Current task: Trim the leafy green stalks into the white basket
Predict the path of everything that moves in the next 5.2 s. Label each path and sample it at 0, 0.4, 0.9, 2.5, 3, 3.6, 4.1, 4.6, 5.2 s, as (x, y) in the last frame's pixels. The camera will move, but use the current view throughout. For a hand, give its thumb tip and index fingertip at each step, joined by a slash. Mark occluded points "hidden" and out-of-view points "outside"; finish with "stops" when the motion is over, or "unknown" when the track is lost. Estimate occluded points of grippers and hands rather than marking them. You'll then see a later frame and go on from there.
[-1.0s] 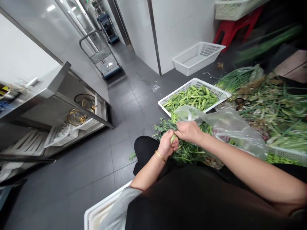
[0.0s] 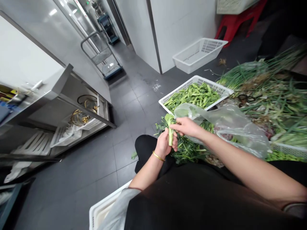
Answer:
clear plastic bag: (228, 128) (228, 128) (228, 128) (220, 131) (218, 108) (223, 123) (237, 129) stops
leafy green stalk: (170, 129) (165, 125) (170, 129) hidden hidden hidden hidden hidden hidden
bunch of leafy green stalks: hidden hidden hidden hidden hidden (236, 125) (181, 133) (165, 133) (173, 127)
left hand: (169, 128)/(176, 137) (165, 126)/(170, 132) (166, 126)/(169, 137) (190, 109)/(185, 107) (194, 96)/(192, 101) (208, 105)/(202, 94) (184, 139)/(186, 134) (170, 134)/(170, 135) (183, 135)/(182, 130)
right hand: (171, 125)/(175, 130) (170, 141)/(174, 140) (171, 126)/(176, 132) (212, 123)/(214, 127) (205, 114)/(206, 114) (229, 118)/(228, 114) (188, 125)/(181, 124) (178, 141)/(169, 135) (179, 123)/(182, 132)

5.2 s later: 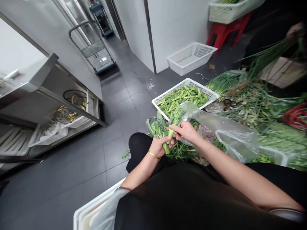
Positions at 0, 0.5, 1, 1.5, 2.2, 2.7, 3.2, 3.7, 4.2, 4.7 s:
bunch of leafy green stalks: (164, 129) (159, 129) (158, 129) (157, 130) (160, 130) (162, 132) (160, 129) (172, 132) (172, 112) (181, 102)
left hand: (173, 137)/(172, 132) (168, 136)/(163, 132) (166, 135)/(162, 132) (160, 136)/(163, 134) (169, 137)/(164, 132) (165, 137)/(169, 137) (163, 133)/(164, 134) (174, 136)/(176, 137) (180, 115)/(179, 118) (185, 108)/(190, 109)
right hand: (170, 125)/(172, 134) (167, 124)/(172, 133) (168, 123)/(173, 131) (166, 128)/(167, 129) (172, 122)/(177, 128) (173, 127)/(174, 129) (171, 140)/(172, 142) (179, 131)/(182, 133) unknown

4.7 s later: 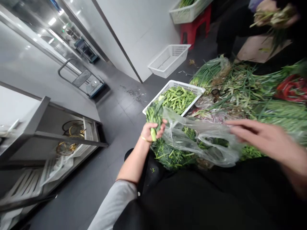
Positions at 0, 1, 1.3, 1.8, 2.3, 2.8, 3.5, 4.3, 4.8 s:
bunch of leafy green stalks: (154, 118) (144, 155) (140, 151) (145, 147) (143, 149) (135, 150) (137, 149) (158, 134) (140, 144)
left hand: (159, 123)/(165, 121) (142, 156)/(148, 158) (148, 158)/(151, 157) (155, 156)/(153, 151) (150, 158)/(150, 151) (139, 153)/(142, 148) (137, 149)/(140, 148) (153, 129)/(166, 140) (139, 148)/(140, 150)
right hand: (225, 130)/(222, 125) (155, 155)/(157, 156) (153, 153)/(155, 153) (151, 148)/(160, 152) (148, 148)/(157, 154) (157, 166)/(154, 162) (152, 172)/(155, 167) (162, 138)/(167, 141) (147, 162)/(152, 164)

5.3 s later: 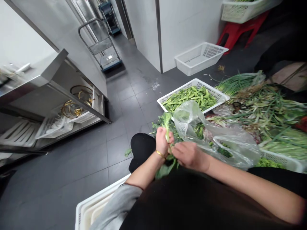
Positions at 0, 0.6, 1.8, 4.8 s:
clear plastic bag: (216, 135) (216, 135) (216, 135) (221, 105)
left hand: (168, 128)/(166, 133) (172, 132)/(168, 129) (169, 129)/(168, 131) (199, 89)/(196, 89)
right hand: (177, 147)/(177, 150) (174, 140)/(175, 144) (170, 138)/(171, 140) (212, 131)/(212, 127)

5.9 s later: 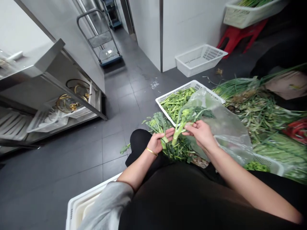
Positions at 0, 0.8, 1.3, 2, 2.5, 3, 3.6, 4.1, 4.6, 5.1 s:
bunch of leafy green stalks: (174, 125) (168, 120) (167, 120) (162, 116) (158, 121) (162, 123) (166, 125) (165, 125) (155, 111) (174, 106)
left hand: (169, 135)/(173, 131) (166, 129)/(163, 126) (167, 128)/(165, 125) (159, 126)/(162, 125) (160, 130)/(161, 126) (167, 132)/(164, 126) (168, 134)/(167, 130) (161, 133)/(168, 135) (163, 113)/(161, 111) (177, 105)/(176, 109)
right hand: (181, 124)/(186, 123) (170, 119)/(172, 120) (168, 118)/(170, 117) (165, 120)/(166, 121) (169, 129)/(169, 125) (170, 122)/(174, 127) (172, 117)/(177, 124) (172, 117)/(174, 121) (170, 140)/(175, 145) (176, 138)/(176, 130)

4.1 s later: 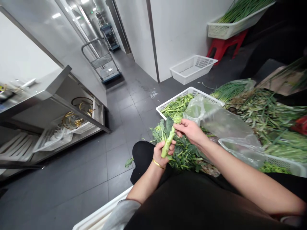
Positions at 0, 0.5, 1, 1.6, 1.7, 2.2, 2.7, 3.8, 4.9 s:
bunch of leafy green stalks: (167, 134) (156, 120) (173, 113) (169, 132) (169, 130) (159, 128) (165, 126) (159, 130) (160, 130)
left hand: (164, 141)/(172, 143) (164, 122)/(162, 120) (177, 113)/(176, 116) (168, 132)/(165, 134) (170, 133)/(168, 134) (165, 129)/(162, 131) (169, 133)/(164, 131) (167, 131)/(161, 133) (167, 134)/(164, 136)
right hand: (173, 125)/(176, 129) (174, 148)/(180, 153) (181, 146)/(179, 138) (174, 136)/(178, 136) (174, 133)/(179, 133) (172, 138)/(173, 139) (172, 132)/(176, 137) (169, 147)/(172, 149) (175, 146)/(176, 147)

